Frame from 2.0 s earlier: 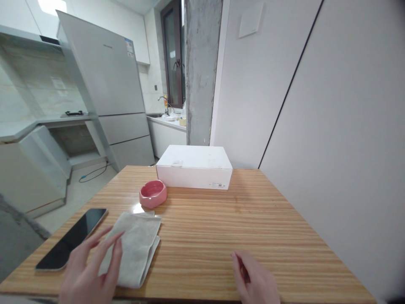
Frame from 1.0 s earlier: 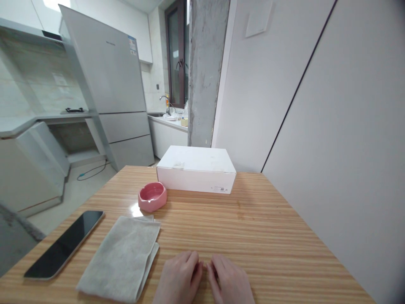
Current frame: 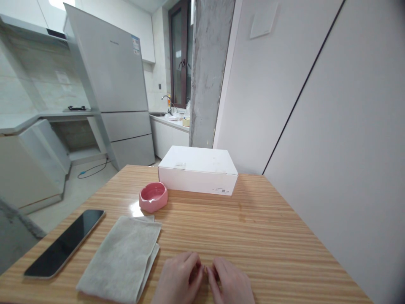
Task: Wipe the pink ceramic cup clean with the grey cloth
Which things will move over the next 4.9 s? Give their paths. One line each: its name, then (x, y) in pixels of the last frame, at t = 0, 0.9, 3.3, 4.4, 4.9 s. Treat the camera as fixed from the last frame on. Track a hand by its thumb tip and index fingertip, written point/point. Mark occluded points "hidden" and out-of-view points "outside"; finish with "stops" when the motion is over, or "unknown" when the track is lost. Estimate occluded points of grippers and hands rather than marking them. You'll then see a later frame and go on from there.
pink ceramic cup: (154, 197) (154, 197) (200, 201) stops
grey cloth: (123, 256) (123, 256) (123, 256) (119, 268) (116, 269)
left hand: (198, 266)/(198, 274) (198, 272)/(202, 276) (205, 209)/(202, 188) (97, 298)/(116, 272) outside/(129, 271)

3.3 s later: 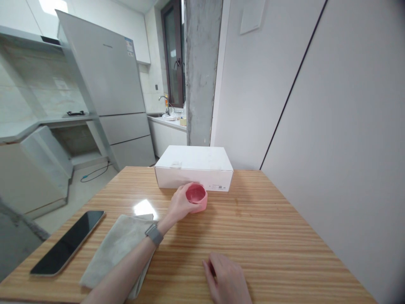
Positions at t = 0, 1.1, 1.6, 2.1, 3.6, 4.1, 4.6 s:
pink ceramic cup: (196, 198) (194, 198) (194, 198) (194, 198) (208, 205) (199, 209) (200, 204)
grey cloth: (122, 251) (119, 263) (117, 265) (164, 242) (225, 189) (203, 209) (210, 203)
left hand: (201, 205)/(199, 185) (100, 292)/(116, 267) (109, 303)/(129, 266) (158, 261)/(165, 243) (193, 191)/(202, 191) unknown
right hand: (208, 262)/(210, 272) (208, 261)/(210, 271) (209, 261)/(210, 272) (204, 260)/(179, 266) (222, 198)/(217, 195) (201, 226)/(195, 216) (203, 215)/(198, 212)

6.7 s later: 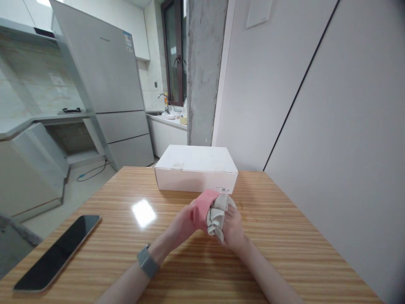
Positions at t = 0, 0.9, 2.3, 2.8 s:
grey cloth: (218, 215) (222, 214) (218, 217) (213, 222)
left hand: (198, 201)/(213, 200) (202, 209)/(213, 204) (199, 203)/(208, 202) (199, 201)/(205, 208)

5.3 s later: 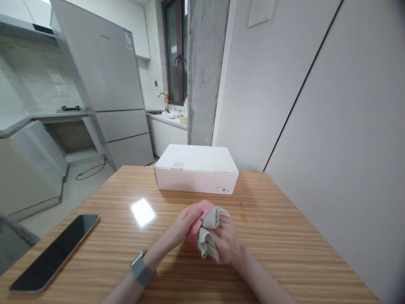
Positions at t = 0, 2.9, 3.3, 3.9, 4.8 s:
pink ceramic cup: (199, 221) (203, 214) (204, 216) (203, 210) (201, 214)
grey cloth: (211, 231) (216, 201) stops
right hand: (206, 244)/(197, 232) (218, 199)/(212, 200) (219, 201)/(213, 198) (221, 199)/(216, 198) (219, 201)/(212, 200)

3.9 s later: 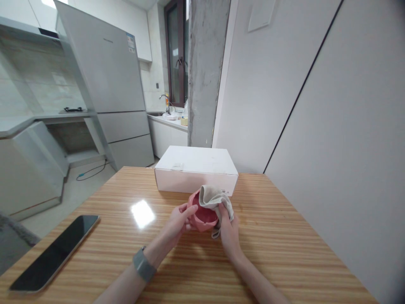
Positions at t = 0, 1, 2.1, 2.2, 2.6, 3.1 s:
pink ceramic cup: (202, 212) (200, 216) (201, 210) (204, 213) (204, 222) (204, 213)
left hand: (198, 207)/(202, 209) (191, 200)/(197, 208) (198, 205)/(204, 200) (199, 205)/(206, 202) (196, 203)/(205, 205) (196, 202)/(204, 198)

